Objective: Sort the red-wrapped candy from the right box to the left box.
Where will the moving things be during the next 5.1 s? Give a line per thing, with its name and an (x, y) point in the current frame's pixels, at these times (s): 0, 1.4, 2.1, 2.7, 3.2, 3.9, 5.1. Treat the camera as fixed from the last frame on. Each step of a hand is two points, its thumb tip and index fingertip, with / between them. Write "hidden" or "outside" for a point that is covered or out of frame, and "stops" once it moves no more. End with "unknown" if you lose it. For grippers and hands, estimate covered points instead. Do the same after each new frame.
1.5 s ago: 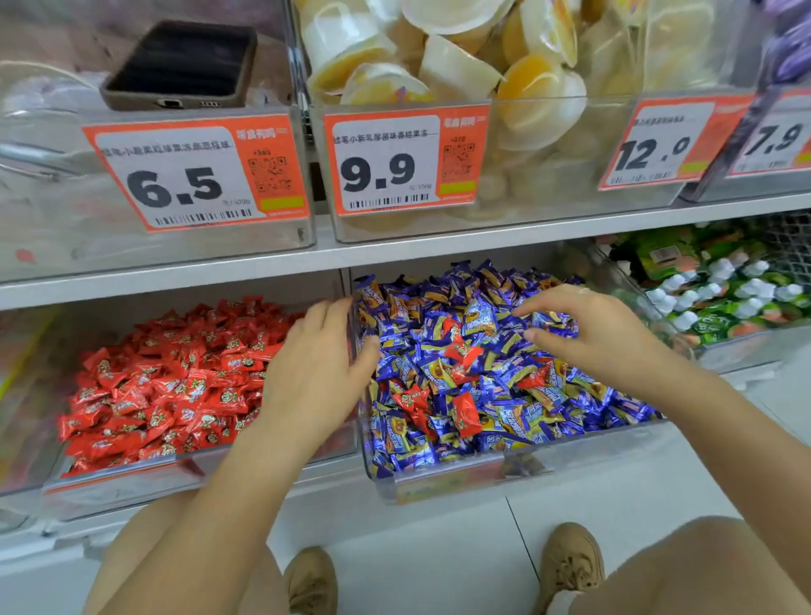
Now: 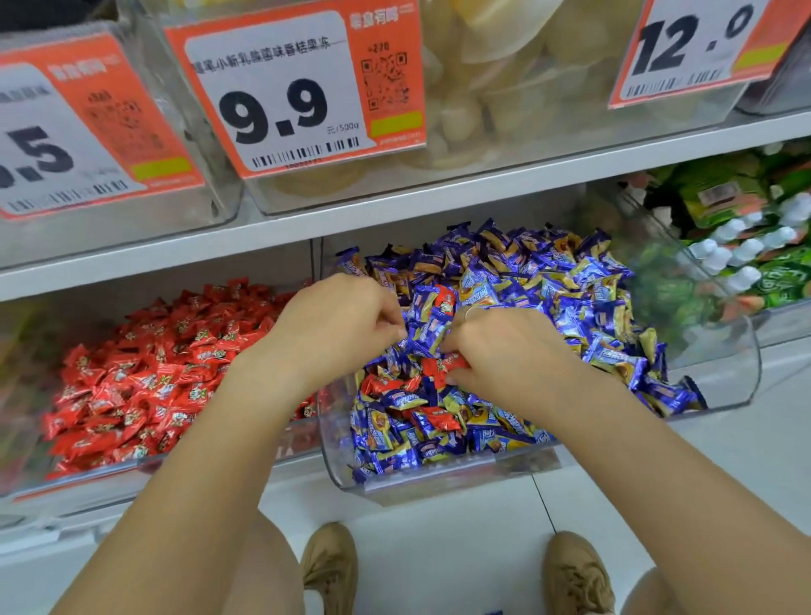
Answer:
bunch of red-wrapped candies: (384, 384) hidden (342, 315) (344, 329) (331, 331) (362, 330) hidden
bunch of red-wrapped candies: (442, 368) (452, 379) (491, 307) (455, 300) (395, 401) (451, 324) (517, 317)
left hand: (406, 318)/(408, 322) (419, 419)/(424, 382) (379, 318)/(370, 319) (366, 325)/(344, 332) (355, 324)/(339, 326) (406, 348)/(409, 306) (416, 382)/(433, 345)
right hand: (440, 357)/(436, 344) (428, 394)/(428, 385) (448, 301)/(467, 317) (434, 307)/(439, 282) (397, 396)/(387, 383) (417, 330)/(410, 323) (480, 316)/(474, 306)

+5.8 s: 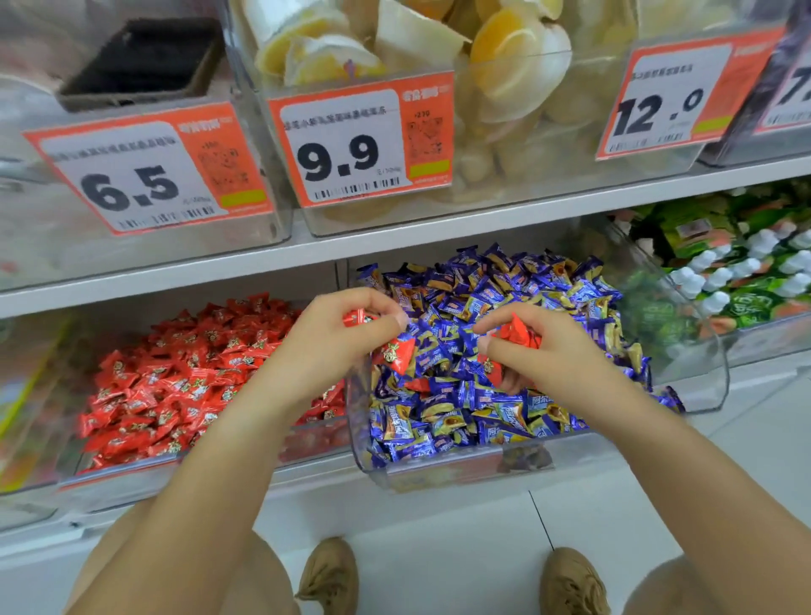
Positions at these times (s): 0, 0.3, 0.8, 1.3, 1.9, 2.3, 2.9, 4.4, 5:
bunch of red-wrapped candies: (384, 340) (225, 369) (206, 344) hidden hidden hidden hidden hidden hidden
bunch of red-wrapped candies: (511, 345) (366, 368) (277, 314) hidden hidden hidden hidden hidden hidden
blue-wrapped candy: hidden (242, 374) (220, 362) (217, 365) (248, 352) (379, 327) hidden hidden hidden
few red-wrapped candies: hidden hidden hidden hidden (414, 386) (414, 386) hidden (504, 337) (496, 339)
few red-wrapped candies: hidden hidden hidden hidden hidden hidden hidden (424, 431) (424, 388)
left hand: (407, 317)/(409, 324) (241, 340)/(240, 343) (193, 320)/(199, 326) (155, 312)/(167, 311) (235, 355)/(247, 328) (392, 333)/(399, 296) (371, 331)/(385, 319) (409, 383)/(426, 382) (430, 400)/(415, 384)
right hand: (478, 341)/(472, 333) (323, 360)/(322, 346) (245, 335)/(263, 327) (217, 363)/(220, 342) (357, 350)/(352, 351) (464, 346)/(454, 344) (417, 420)/(406, 368) (478, 337)/(467, 336) (477, 326)/(463, 314)

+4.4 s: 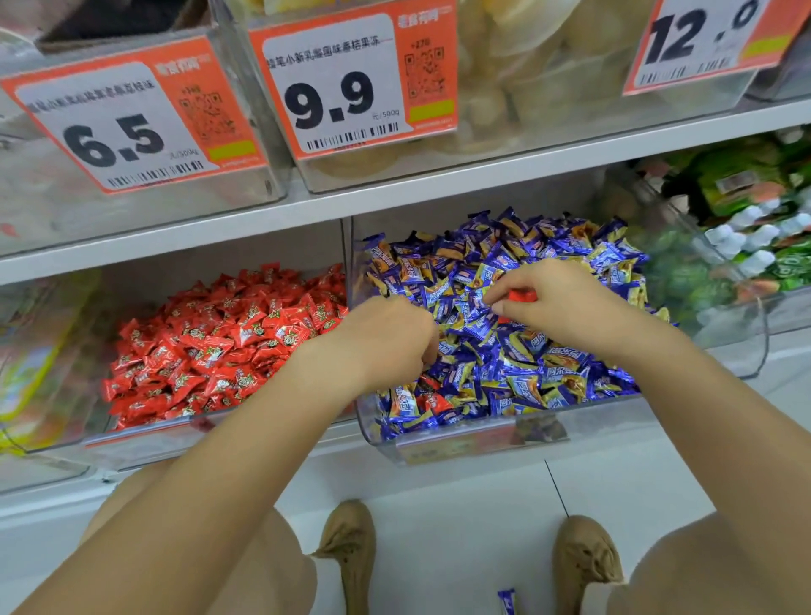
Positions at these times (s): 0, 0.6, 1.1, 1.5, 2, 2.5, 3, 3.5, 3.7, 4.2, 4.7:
few red-wrapped candies: (517, 302) (509, 303) (463, 310) (302, 315) hidden hidden hidden hidden hidden hidden hidden
few red-wrapped candies: (433, 398) (434, 355) (383, 293) (250, 333) hidden hidden hidden hidden hidden hidden hidden
left hand: (418, 350)/(437, 349) (440, 368)/(425, 352) (404, 300)/(401, 287) (266, 333)/(268, 322) (282, 329)/(294, 312) (432, 369)/(455, 383) (479, 349)/(483, 327) (491, 396)/(501, 378) (444, 357)/(442, 359) (438, 355)/(458, 363) (524, 408)/(488, 362)
right hand: (490, 302)/(479, 302) (489, 291)/(474, 278) (454, 303)/(442, 296) (304, 326)/(298, 301) (474, 293)/(465, 297) (484, 344)/(452, 331) (553, 322)/(531, 319) (539, 340)/(529, 343) (499, 335)/(468, 335) (516, 340)/(516, 347) (519, 349)/(545, 358)

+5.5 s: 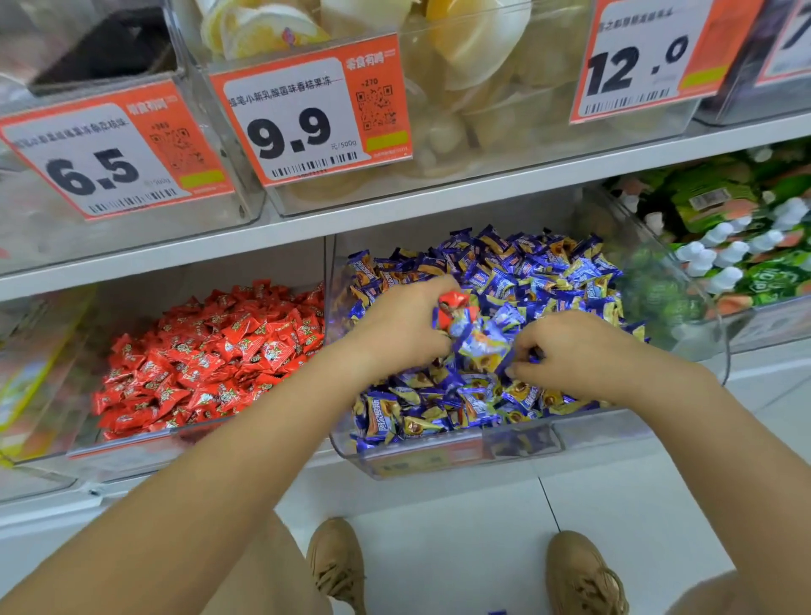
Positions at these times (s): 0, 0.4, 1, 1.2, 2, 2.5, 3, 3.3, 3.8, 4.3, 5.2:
handful of red-wrapped candies: (456, 308) (409, 311) hidden hidden hidden hidden (418, 336) (412, 349) hidden hidden hidden
few red-wrapped candies: hidden (444, 357) (442, 367) (458, 364) (499, 332) (499, 335) (477, 306) (426, 313) hidden hidden hidden
left hand: (453, 341)/(465, 303) (411, 349)/(426, 325) (426, 366)/(442, 319) (386, 324)/(430, 306) (446, 366)/(457, 350) (458, 377)/(426, 385) (442, 291)/(451, 306) (439, 278)/(455, 314) (249, 282)/(257, 285) (395, 335)/(427, 337) (426, 330)/(418, 333)
right hand: (500, 359)/(510, 365) (503, 328)/(499, 332) (441, 365)/(441, 336) (450, 358)/(454, 341) (490, 333)/(473, 313) (491, 335)/(470, 318) (482, 298)/(483, 308) (424, 308)/(440, 306) (425, 353)/(421, 351) (462, 376)/(433, 357) (521, 336)/(490, 338)

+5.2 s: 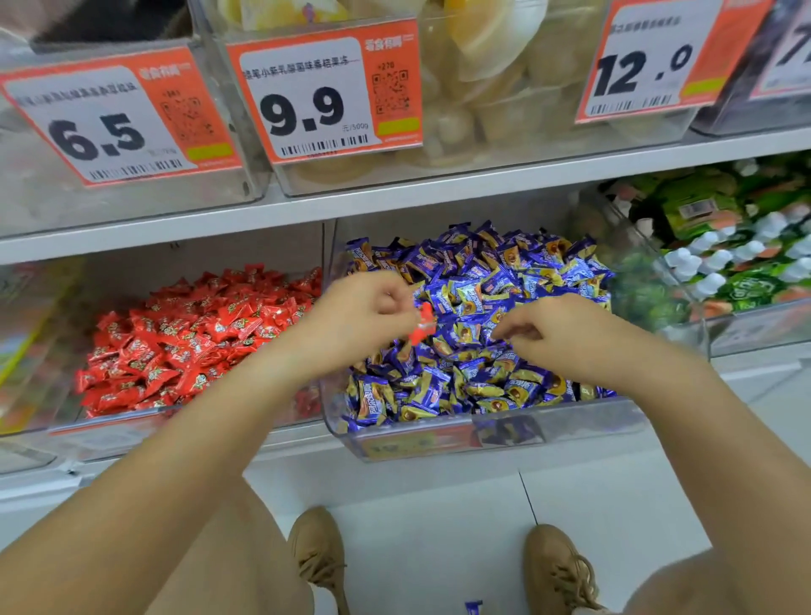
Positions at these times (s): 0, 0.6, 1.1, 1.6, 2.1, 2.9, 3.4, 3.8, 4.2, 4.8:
small bunch of red-wrapped candies: hidden hidden hidden hidden hidden (425, 404) (425, 404) (425, 404) (427, 415) (420, 380)
left hand: (424, 319)/(415, 321) (348, 331)/(368, 328) (392, 399)/(452, 401) (402, 339)/(435, 357) (367, 348)/(386, 354) (428, 397)/(445, 395) (385, 374)/(411, 377) (395, 374)/(430, 374) (408, 382)/(421, 397) (403, 373)/(411, 369)
right hand: (515, 330)/(484, 331) (530, 346)/(568, 368) (451, 350)/(447, 362) (479, 335)/(477, 384) (410, 397)/(449, 427) (470, 414)/(459, 424) (478, 393)/(464, 413) (458, 392)/(454, 400) (476, 398)/(468, 395) (461, 415)/(446, 425)

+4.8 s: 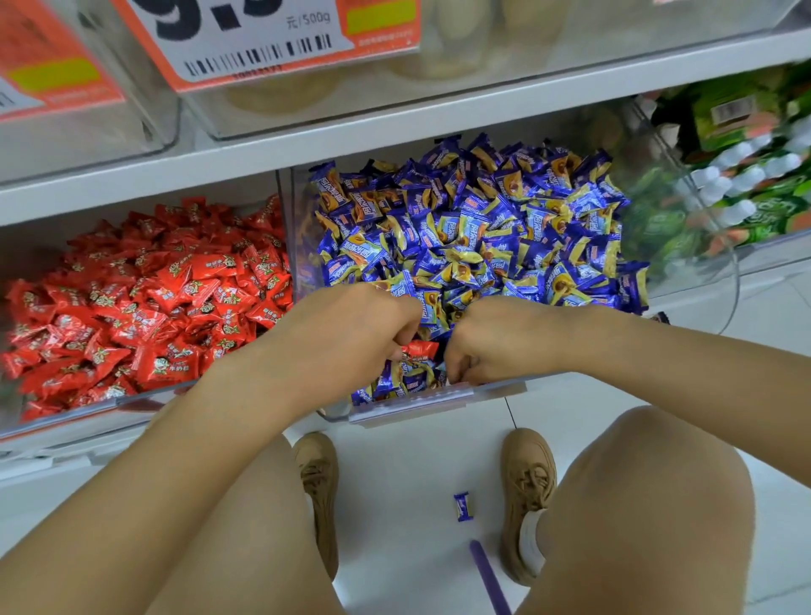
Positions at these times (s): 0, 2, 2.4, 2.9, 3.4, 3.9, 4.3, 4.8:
small bunch of red-wrapped candies: (417, 350) (317, 305) (316, 305) (317, 306) (315, 302) (234, 295) (124, 308) hidden
small bunch of red-wrapped candies: hidden hidden (420, 381) (397, 370) (372, 357) (386, 254) (190, 272) hidden
left hand: (395, 338)/(405, 336) (311, 304)/(319, 269) (312, 304)/(320, 269) (315, 303)/(321, 271) (312, 306)/(322, 270) (247, 306)/(230, 269) (130, 318)/(122, 299) (247, 301)/(268, 278)
right hand: (459, 372)/(443, 381) (366, 394)/(366, 397) (435, 372)/(463, 363) unknown

